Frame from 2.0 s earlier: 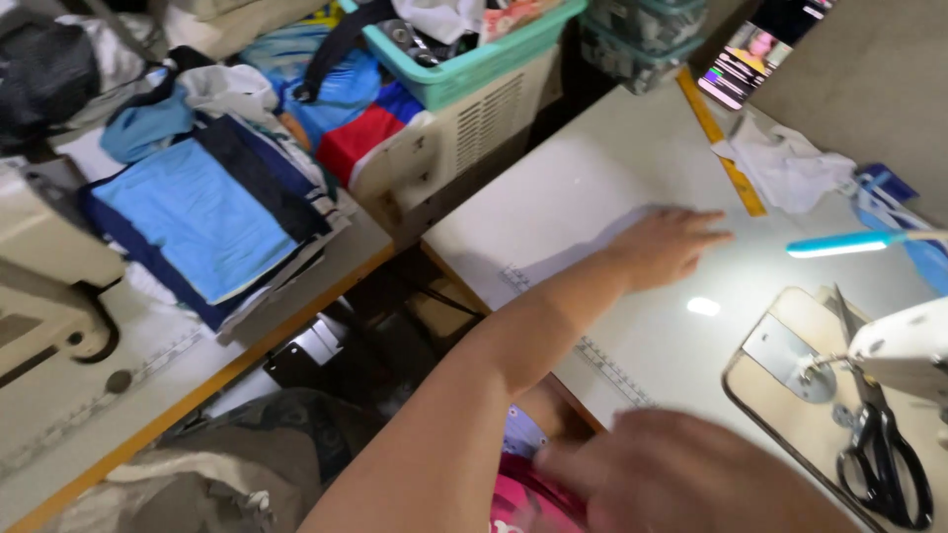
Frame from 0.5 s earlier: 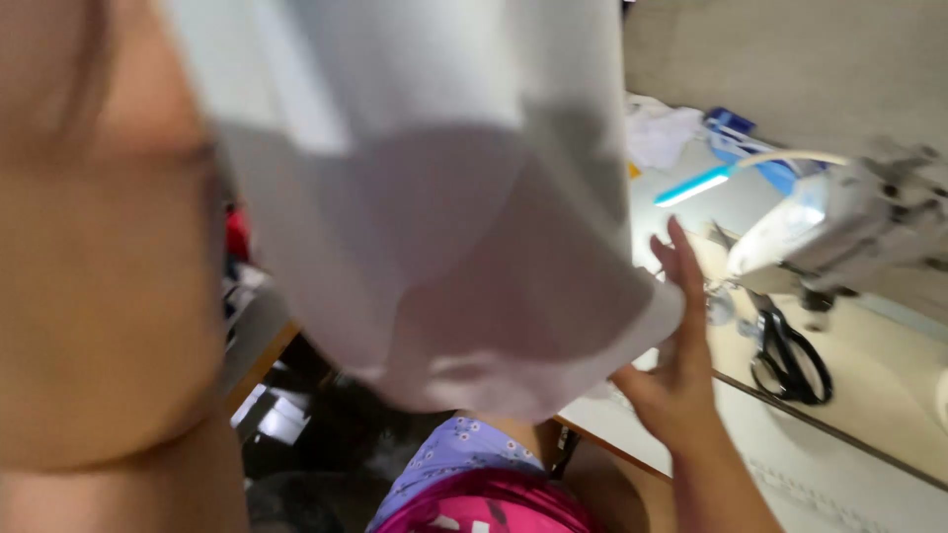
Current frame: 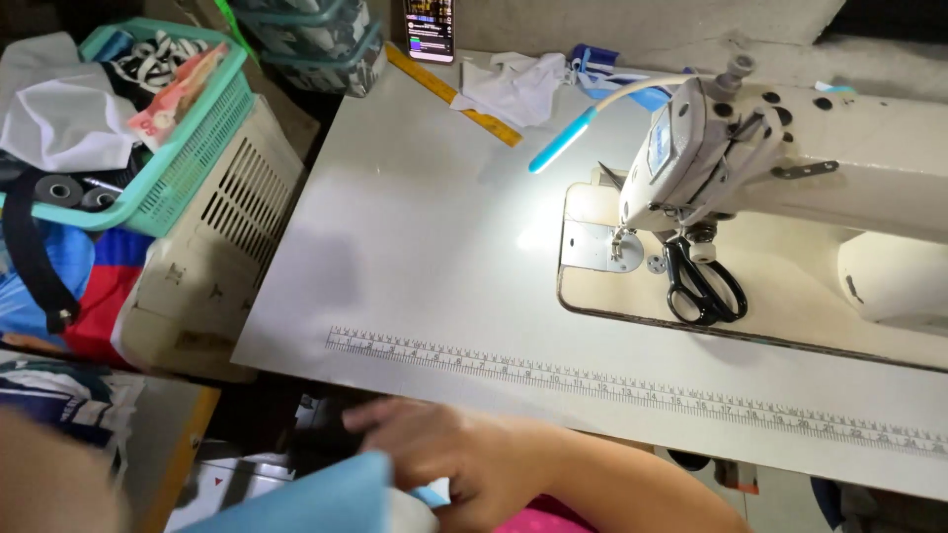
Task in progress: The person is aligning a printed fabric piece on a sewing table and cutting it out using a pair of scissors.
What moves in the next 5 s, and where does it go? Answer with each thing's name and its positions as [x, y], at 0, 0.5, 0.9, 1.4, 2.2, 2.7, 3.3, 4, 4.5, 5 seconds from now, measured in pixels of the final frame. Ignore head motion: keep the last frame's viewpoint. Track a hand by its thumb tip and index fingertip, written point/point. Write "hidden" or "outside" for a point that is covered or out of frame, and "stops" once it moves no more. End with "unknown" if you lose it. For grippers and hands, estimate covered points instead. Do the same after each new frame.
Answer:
black, blue and white printed fabric piece: [318, 500] [317, 340] [447, 308] [454, 304] [436, 285] [428, 272] [430, 264] hidden hidden [521, 347]
right hand: [416, 528]/[377, 501] [634, 351]/[626, 353] [567, 253]/[580, 270] [617, 324]/[606, 299] [516, 282]/[521, 235] [492, 296]/[513, 226] [554, 370]/[545, 353] unknown

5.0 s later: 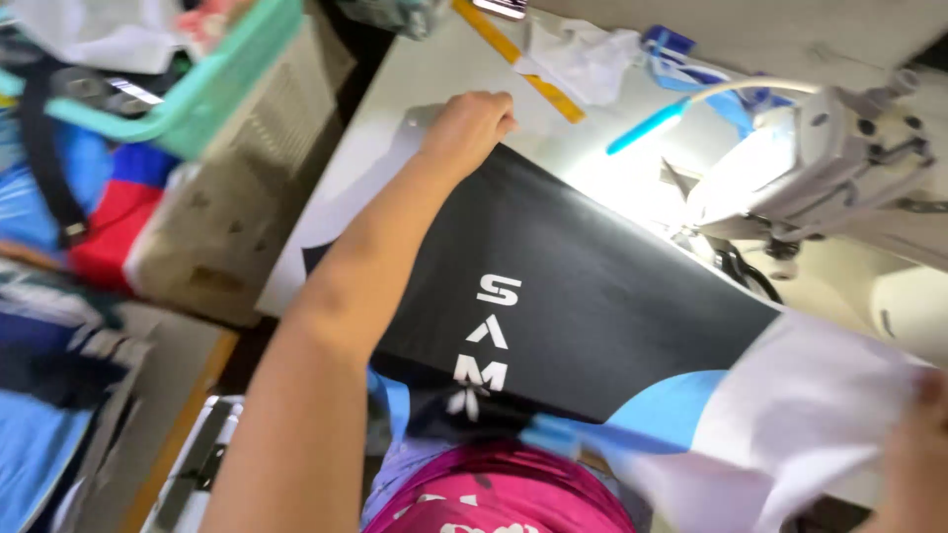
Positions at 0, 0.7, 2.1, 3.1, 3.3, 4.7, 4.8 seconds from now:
black, blue and white printed fabric piece: [548, 333] [536, 292] [535, 283] [522, 304] [536, 310] [460, 222] [480, 211]
left hand: [511, 121]/[497, 126] [478, 243]/[480, 203] [429, 186]/[417, 146] [456, 153]/[457, 158] [451, 168]/[461, 157] [279, 151]/[296, 168] [333, 223]/[341, 230]
right hand: [913, 394]/[945, 382] [607, 318]/[612, 269] [605, 327]/[618, 266] [689, 295]/[689, 285] [722, 300]/[721, 288] unknown

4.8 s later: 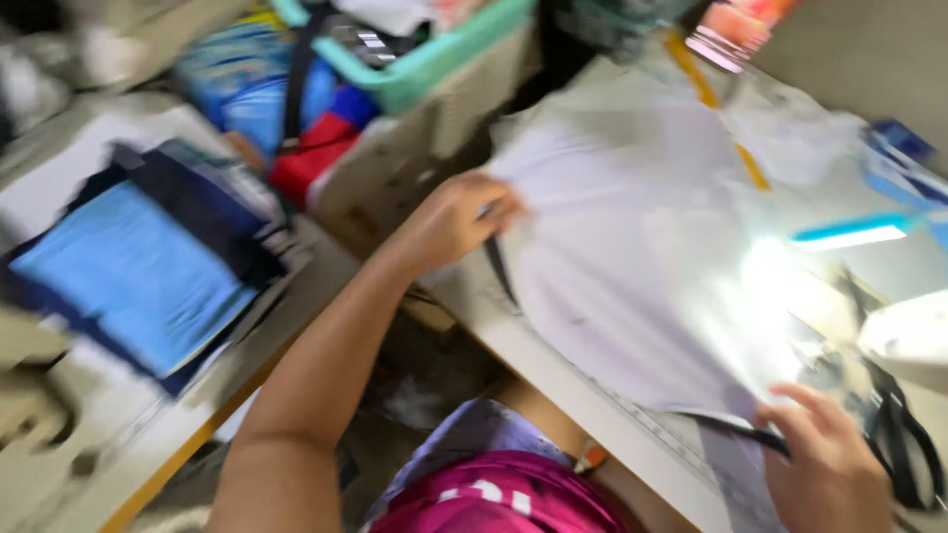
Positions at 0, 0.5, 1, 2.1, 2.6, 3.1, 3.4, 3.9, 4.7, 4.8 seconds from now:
black, blue and white printed fabric piece: [637, 244] [636, 278] [643, 284] [659, 236] [658, 244] [658, 244] [641, 261] [642, 267] [640, 278] [637, 280]
black tailor's scissors: [884, 400] [884, 400] [884, 400] [913, 434] outside outside outside outside [662, 500] [661, 497]
left hand: [499, 208]/[505, 217] [573, 234]/[604, 232] [701, 276]/[720, 228] [648, 349]/[673, 275] [648, 356]/[672, 282] [576, 370]/[590, 346] [579, 388]/[585, 381] [592, 385]/[590, 384] [588, 398]/[585, 397] [586, 399]/[584, 398]
right hand: [788, 437]/[761, 419] [778, 481]/[785, 444] [832, 472]/[864, 441] [889, 480]/[900, 473] outside outside outside outside outside outside

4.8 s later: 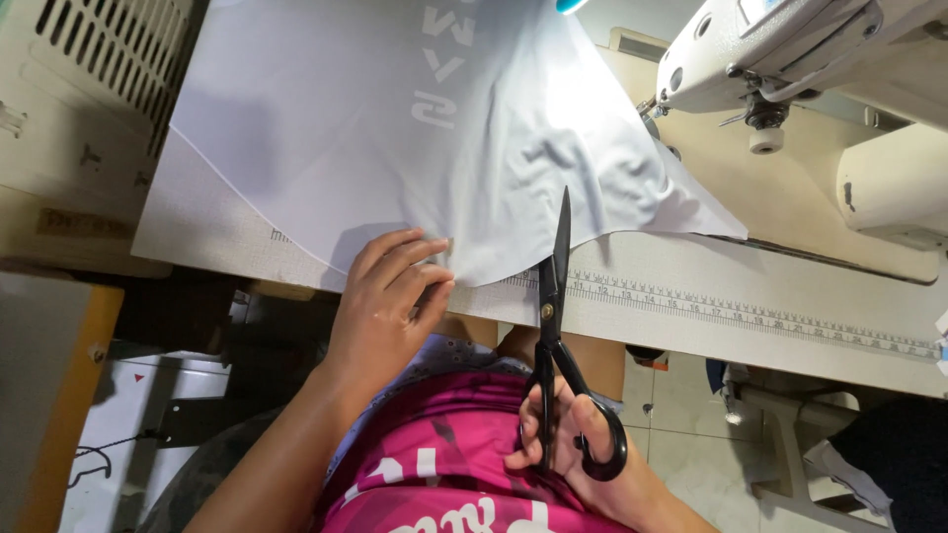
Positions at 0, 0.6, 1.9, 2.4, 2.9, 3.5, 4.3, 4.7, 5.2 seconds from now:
black, blue and white printed fabric piece: [437, 118] [419, 131] [390, 102] [427, 60] [442, 66] [453, 85] [430, 99] [433, 121] [432, 133]
black tailor's scissors: [551, 333] [570, 345] hidden hidden [611, 360] [609, 369] hidden hidden [641, 268]
left hand: [449, 278]/[447, 279] [396, 282]/[396, 268] [544, 133]/[546, 71] [623, 40]/outside [362, 105]/[335, 39] [291, 117]/[268, 48] [542, 308]/[553, 245] [469, 212]/[476, 166] [328, 109]/[288, 41]
right hand: [580, 398]/[530, 403] [618, 419]/[565, 417] unknown

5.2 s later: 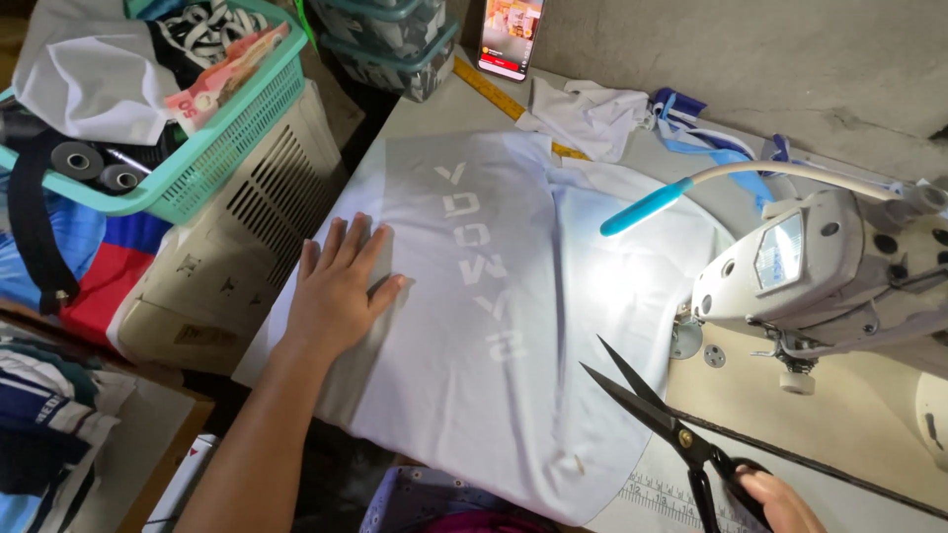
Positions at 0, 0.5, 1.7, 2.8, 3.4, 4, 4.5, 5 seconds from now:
black tailor's scissors: [690, 444] [693, 436] [696, 438] [694, 424] [723, 443] [840, 434] [859, 396] [847, 408]
left hand: [401, 280]/[383, 228] [405, 278]/[392, 227] [406, 278]/[391, 226] [400, 273]/[387, 223] [369, 269]/[351, 221] [362, 292]/[348, 240] [360, 290]/[344, 238] [355, 278]/[346, 237]
right hand: [730, 499]/[720, 467] [687, 518]/[744, 454] [702, 512]/[719, 459] [683, 495]/[742, 454] outside/[772, 477] [812, 494]/[844, 521] [831, 451]/[880, 448] [727, 483]/[726, 439]

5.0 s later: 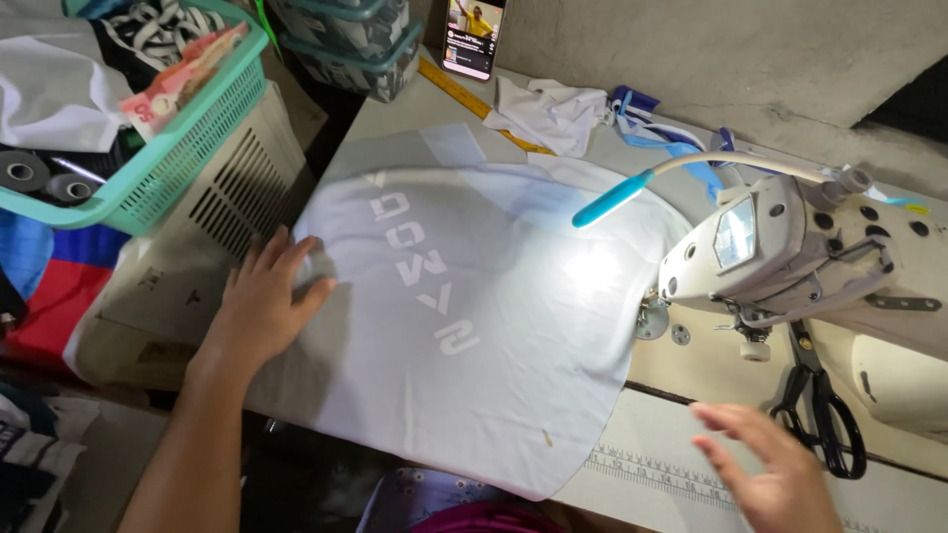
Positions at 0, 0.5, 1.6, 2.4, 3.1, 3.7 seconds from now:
black, blue and white printed fabric piece: [444, 311] [460, 306] [435, 294] [440, 294] [433, 317] [429, 331]
left hand: [329, 280]/[316, 240] [431, 135]/[449, 114] [368, 166]/[359, 151] [311, 323]/[291, 310] [313, 447]/[332, 427] [285, 300]/[274, 276]
right hand: [696, 449]/[692, 409] [529, 348]/[516, 334] [467, 103]/[463, 84] [582, 141]/[566, 159] [630, 309]/[606, 318] [501, 233]/[496, 242]

